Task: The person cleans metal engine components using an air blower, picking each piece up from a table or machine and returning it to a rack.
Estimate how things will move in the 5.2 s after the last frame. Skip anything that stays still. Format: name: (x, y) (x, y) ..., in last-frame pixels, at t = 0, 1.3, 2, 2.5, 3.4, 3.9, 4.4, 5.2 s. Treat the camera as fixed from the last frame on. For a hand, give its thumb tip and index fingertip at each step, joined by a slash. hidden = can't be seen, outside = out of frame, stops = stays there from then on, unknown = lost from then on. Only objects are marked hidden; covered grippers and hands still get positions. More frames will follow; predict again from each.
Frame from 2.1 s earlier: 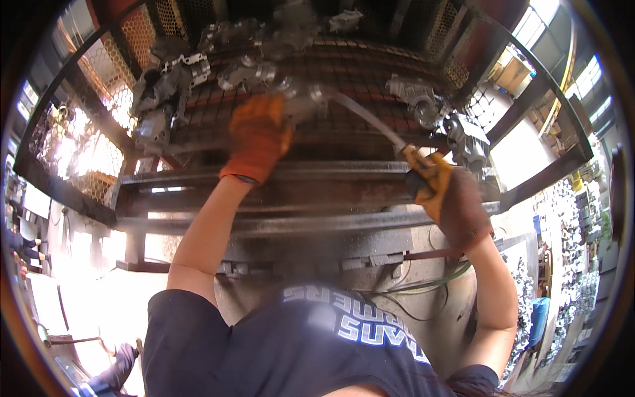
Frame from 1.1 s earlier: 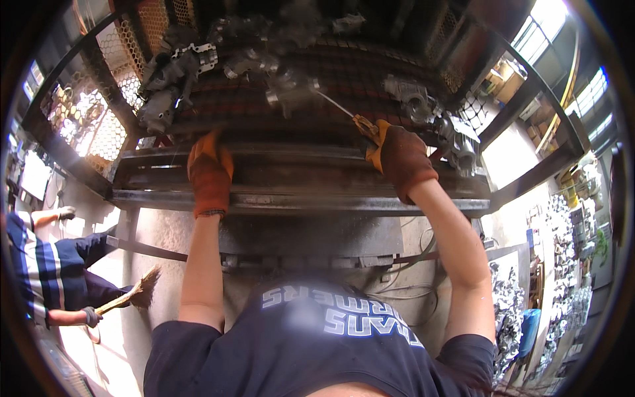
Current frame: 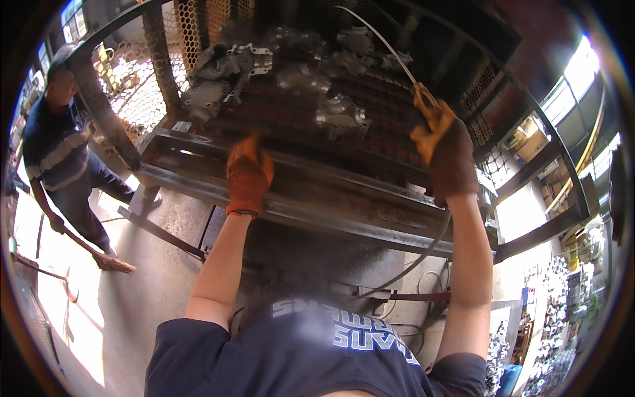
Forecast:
air blow gun with long nozzle: (422, 95) (389, 124) (428, 194) (431, 161) (403, 149) (438, 216) (447, 193) (459, 252)
grey twin metal engine casting: (322, 97) (322, 97) (330, 98) (325, 98) (328, 98) (354, 115) (341, 117) (372, 114)
left hand: (266, 151)/(261, 133) (291, 137)/(288, 115) (326, 140)/(324, 101) (301, 137)/(300, 97) (302, 57)/(296, 50) (342, 121)/(360, 89) (344, 94)/(326, 94) (384, 118)/(384, 83)
right hand: (410, 132)/(418, 109) (393, 148)/(399, 133) (425, 216)/(439, 197) (423, 180)/(431, 162) (403, 170)/(418, 153) (435, 233)/(449, 219) (436, 220)/(440, 200) (444, 271)/(452, 260)

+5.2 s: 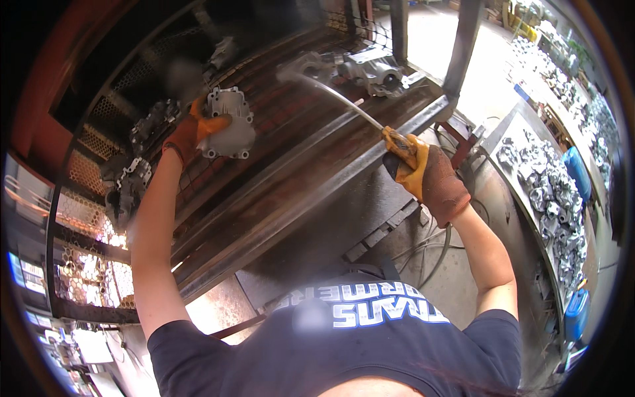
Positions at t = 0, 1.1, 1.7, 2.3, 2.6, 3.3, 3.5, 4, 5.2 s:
air blow gun with long nozzle: (395, 141) (498, 178) (299, 99) (329, 121) (339, 122) (370, 137) (354, 121) (290, 137) (229, 168)
grey twin metal engine casting: (227, 122) (363, 48) (341, 46) stops
grey twin metal engine casting: (189, 87) (189, 87) (189, 87) (190, 106) (188, 137) (201, 123) (205, 138) (201, 140) (201, 140)
left hand: (231, 118)/(210, 93) (360, 56)/(367, 35) (190, 110)/(171, 118) (177, 109)/(168, 105) (172, 148)/(162, 143) (205, 131)/(193, 113) (222, 164)/(220, 139) (196, 251)/(183, 246) (181, 263)/(180, 264)
right hand: (399, 170)/(396, 154) (484, 189)/(483, 174) (314, 119)/(308, 99) (338, 141)/(336, 118) (343, 141)/(340, 126) (371, 161)/(372, 142) (362, 150)/(358, 127) (309, 151)/(307, 127) (237, 181)/(232, 158)

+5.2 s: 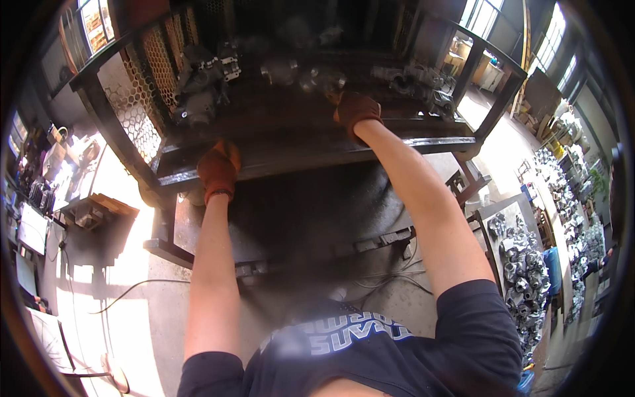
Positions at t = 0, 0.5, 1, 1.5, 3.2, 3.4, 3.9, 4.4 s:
air blow gun with long nozzle: (335, 96) (321, 85) (328, 76) (315, 79) (381, 93) (386, 95) (348, 61) (349, 66)
left hand: (233, 147)/(227, 150) (233, 146)/(226, 149) (233, 149)/(226, 149) (231, 149)/(224, 147) (219, 154)/(208, 148) (218, 155)/(210, 148) (236, 131)/(233, 113) (318, 99)/(315, 77)
right hand: (338, 107)/(340, 92) (322, 98)/(328, 91) (329, 87)/(333, 81) (314, 90)/(317, 79) (390, 105)/(384, 88) (394, 115)/(388, 98) (355, 77)/(355, 65) (355, 67)/(352, 59)

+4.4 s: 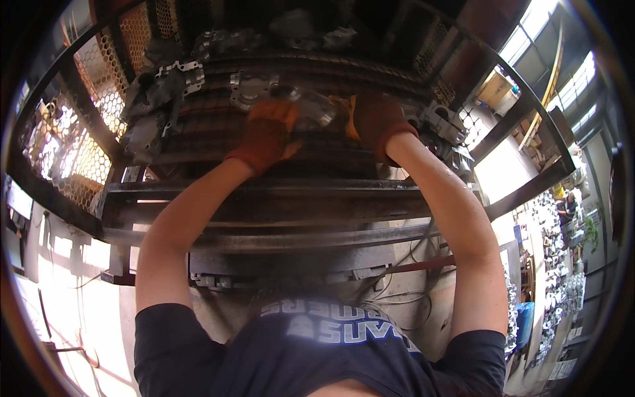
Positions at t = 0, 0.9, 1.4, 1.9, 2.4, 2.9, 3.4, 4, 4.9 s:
air blow gun with long nozzle: (342, 103) (413, 158) (369, 100) (392, 175) (402, 262) (440, 275) (460, 177) (389, 148) (430, 180)
grey twin metal engine casting: (281, 99) (283, 76) (255, 88) (270, 82) (264, 81) (357, 103) (362, 116) stops
grey twin metal engine casting: (222, 42) (222, 42) (222, 42) (222, 42) (222, 42) (222, 42) (222, 42) (219, 40) (247, 50)
left hand: (293, 138)/(295, 106) (266, 86)/(262, 68) (249, 78)/(224, 81) (262, 82)/(238, 69) (249, 88)/(248, 72) (340, 93)/(334, 87) (315, 120)/(299, 108) (222, 56)/(222, 43) (244, 57)/(240, 36)
right hand: (350, 108)/(350, 92) (408, 183)/(415, 157) (358, 137)/(367, 123) (388, 205)/(395, 184) (396, 279)/(403, 263) (437, 294)/(439, 271) (448, 218)/(449, 188) (393, 178)/(394, 150) (426, 202)/(421, 182)

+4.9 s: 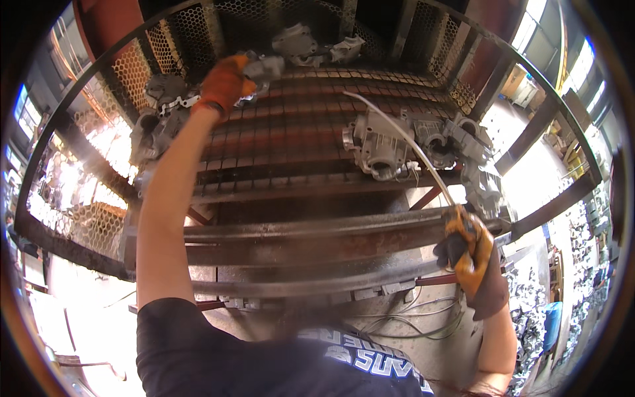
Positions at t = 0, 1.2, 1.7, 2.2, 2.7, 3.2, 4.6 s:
air blow gun with long nozzle: (459, 220) (305, 106) (287, 116) (314, 107) (308, 144) (325, 167) (355, 183)
grey twin metal engine casting: (253, 75) (268, 123) stops
left hand: (251, 84)/(244, 61) (190, 233)/(178, 221) (195, 234)/(188, 226) (195, 234)/(187, 226) (198, 230)/(191, 224) (202, 226)/(194, 226) (203, 221)/(189, 212)
right hand: (454, 245)/(450, 223) (305, 136)/(305, 112) (291, 122)/(294, 104) (311, 125)/(320, 101) (309, 163)/(313, 143) (319, 201)/(327, 168) (354, 216)/(368, 196)

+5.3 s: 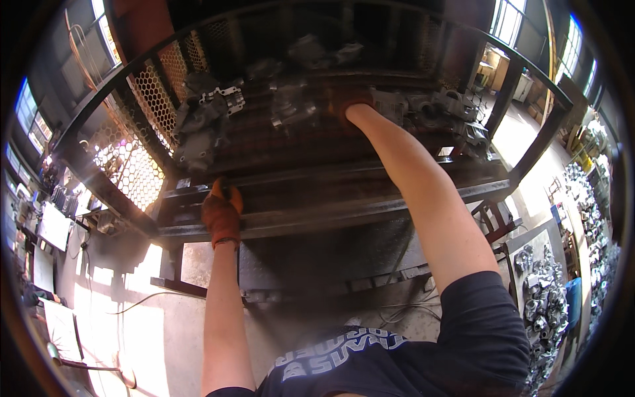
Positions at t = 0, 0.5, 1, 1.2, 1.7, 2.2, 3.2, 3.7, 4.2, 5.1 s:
air blow gun with long nozzle: (325, 99) (316, 94) (342, 110) (368, 119) (385, 143) (429, 184) (422, 174) (381, 134) (448, 181) (481, 201)
grey twin metal engine casting: (293, 104) (293, 104) (293, 104) (293, 104) (290, 103) (291, 108) (311, 120) (312, 119) (309, 128) (321, 116)
left hand: (233, 187)/(222, 180) (232, 189)/(222, 181) (229, 189)/(219, 181) (231, 188)/(223, 181) (287, 97)/(277, 83) (295, 101)/(290, 101) (269, 113)/(262, 111) (284, 102)/(267, 94) (278, 99)/(262, 95) (296, 71)/(298, 79)
right hand: (330, 99)/(333, 83) (330, 108)/(321, 96) (346, 120)/(341, 102) (377, 139)/(372, 120) (393, 164)/(389, 138) (428, 199)/(429, 188) (434, 188)/(435, 174) (393, 150)/(395, 133) (438, 193)/(437, 181) (470, 210)/(471, 204)

